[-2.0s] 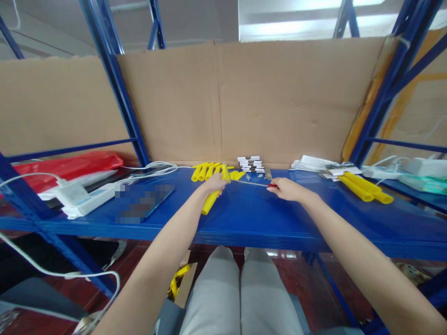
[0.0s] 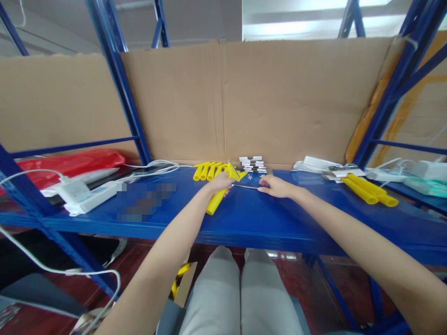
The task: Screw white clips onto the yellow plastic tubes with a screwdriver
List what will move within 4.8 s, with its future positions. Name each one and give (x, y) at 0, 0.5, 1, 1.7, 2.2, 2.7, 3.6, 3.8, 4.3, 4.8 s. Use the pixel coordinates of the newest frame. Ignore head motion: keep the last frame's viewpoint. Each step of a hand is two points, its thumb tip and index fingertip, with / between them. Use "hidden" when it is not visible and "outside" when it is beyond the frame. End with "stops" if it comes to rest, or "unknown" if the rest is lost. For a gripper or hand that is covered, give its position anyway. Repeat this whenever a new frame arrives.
red-handled screwdriver: (263, 189) (268, 190) (268, 190) (268, 190) (268, 190) (268, 190) (265, 190) (267, 191) (274, 182) (272, 182)
yellow T-shaped tube handle: (220, 193) (222, 192) (229, 190) (241, 182) (244, 180) (232, 177) (216, 182) (213, 181) (214, 187) (218, 196)
left hand: (235, 182)/(234, 182) (236, 180)/(235, 181) (242, 177)/(240, 178) (248, 174)/(249, 173) (249, 173)/(250, 169) (242, 167)/(244, 165) (228, 169)/(226, 160) (226, 171)/(225, 160) (229, 174)/(227, 166) (235, 180)/(232, 175)
right hand: (259, 188)/(259, 186) (237, 176)/(236, 177) unknown

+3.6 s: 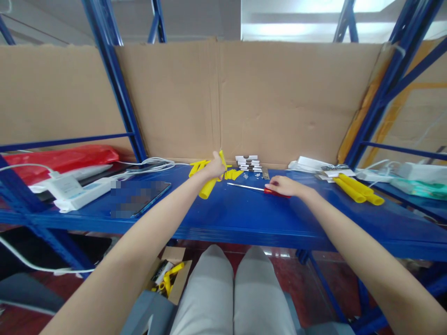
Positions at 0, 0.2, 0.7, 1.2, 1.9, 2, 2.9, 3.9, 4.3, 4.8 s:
red-handled screwdriver: (260, 189) (261, 190) (269, 181) (267, 181) (267, 182) (266, 182) (265, 173) (265, 173) stops
yellow T-shaped tube handle: (212, 180) (208, 179) (210, 185) (213, 194) (213, 195) (213, 195) (215, 185) (214, 184) (223, 177) (224, 165)
left hand: (224, 168)/(222, 158) (222, 169)/(221, 158) (224, 172)/(223, 165) (230, 178)/(227, 173) (230, 179)/(228, 174) (229, 179)/(227, 174) (227, 175)/(224, 161) (229, 174)/(225, 161) (235, 162)/(232, 152) (231, 159)/(228, 150)
right hand: (265, 186)/(270, 191) (267, 193)/(272, 193) (274, 185)/(276, 186) (270, 185)/(274, 186) (271, 186)/(275, 187) (271, 185)/(275, 187) (273, 176)/(273, 176) (271, 177)/(272, 176) (274, 173)/(274, 174) (270, 175)/(271, 174)

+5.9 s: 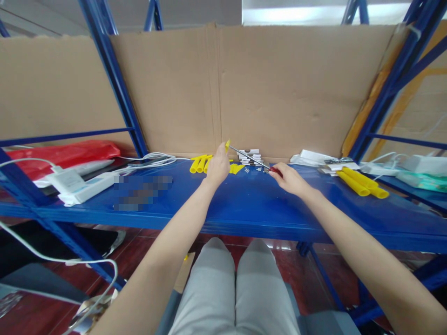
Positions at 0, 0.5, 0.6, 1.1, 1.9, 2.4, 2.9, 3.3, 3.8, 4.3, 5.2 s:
red-handled screwdriver: (263, 165) (264, 166) (265, 165) (265, 166) (264, 167) (263, 166) (264, 166) (263, 166) (264, 166) (265, 167) (269, 181)
yellow T-shaped tube handle: (222, 161) (223, 161) (223, 161) (224, 161) (223, 161) (223, 161) (223, 162) (223, 161) (223, 162) (224, 162) (227, 173)
left hand: (226, 153)/(225, 144) (226, 154)/(226, 145) (227, 155)/(227, 145) (228, 155)/(228, 146) (227, 155)/(227, 148) (227, 155)/(227, 146) (228, 155)/(228, 146) (227, 155)/(227, 147) (227, 157)/(228, 148) (229, 157)/(229, 151) (232, 174)/(235, 168)
right hand: (269, 172)/(270, 172) (269, 172)/(271, 172) (270, 173)/(272, 170) (270, 173)/(273, 169) (269, 173)/(271, 174) (269, 173)/(271, 172) (269, 173)/(272, 169) (269, 174)/(271, 171) (269, 175)/(272, 171) (270, 176)/(275, 172) (278, 185)/(279, 184)

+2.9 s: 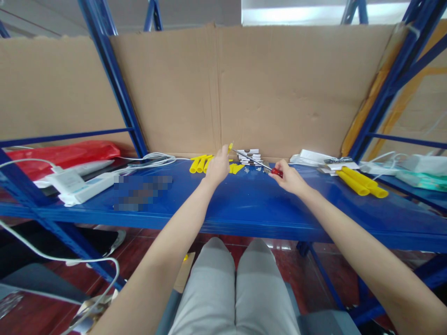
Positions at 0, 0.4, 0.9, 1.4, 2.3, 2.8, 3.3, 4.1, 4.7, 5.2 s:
red-handled screwdriver: (263, 166) (263, 166) (263, 166) (264, 167) (269, 181) stops
yellow T-shaped tube handle: (223, 162) (222, 161) (223, 162) (224, 162) (227, 173) (229, 175) (229, 174) (229, 174) (222, 181) (232, 178)
left hand: (227, 155)/(227, 146) (226, 155)/(226, 147) (227, 157)/(227, 148) (228, 157)/(228, 151) (232, 174)/(235, 168) (235, 175)/(238, 169) (234, 172)/(238, 168) (236, 172)/(239, 168) (233, 168)/(234, 163) (239, 166)/(245, 166)
right hand: (269, 173)/(272, 169) (268, 174)/(271, 171) (268, 174)/(271, 171) (269, 175)/(275, 172) (277, 185)/(279, 184) (251, 172)/(251, 174) (239, 166)/(242, 168) (241, 166)/(240, 168) (263, 167)/(260, 170) (259, 170)/(258, 169)

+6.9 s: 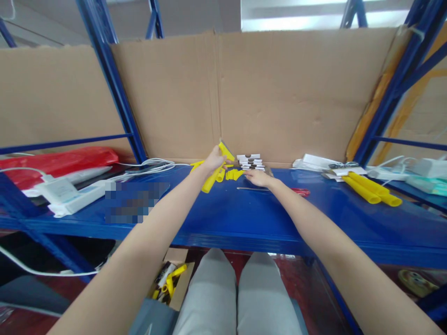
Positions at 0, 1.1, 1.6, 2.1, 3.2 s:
yellow T-shaped tube handle: (215, 171) (203, 176) (203, 180) (211, 182) (217, 182)
small grey metal blade: (228, 149) (254, 163) (270, 169) (268, 172) hidden
small yellow plastic plate: (226, 153) (226, 163) (224, 163) (235, 169) (249, 175)
left hand: (227, 158)/(228, 150) (220, 172)/(229, 165) (218, 173)/(227, 165) (226, 178)/(238, 172) (239, 182)/(249, 172)
right hand: (247, 175)/(240, 175) (255, 165)/(253, 168) (270, 167)/(271, 168) unknown

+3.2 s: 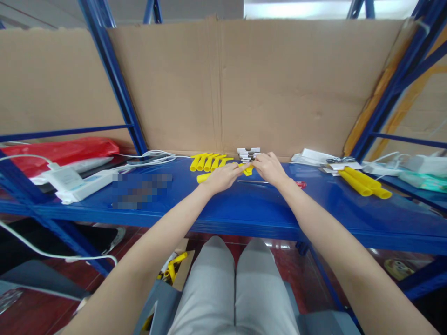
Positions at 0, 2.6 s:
yellow T-shaped tube handle: (218, 174) (189, 161)
left hand: (239, 173)/(248, 164) (188, 158)/(188, 155)

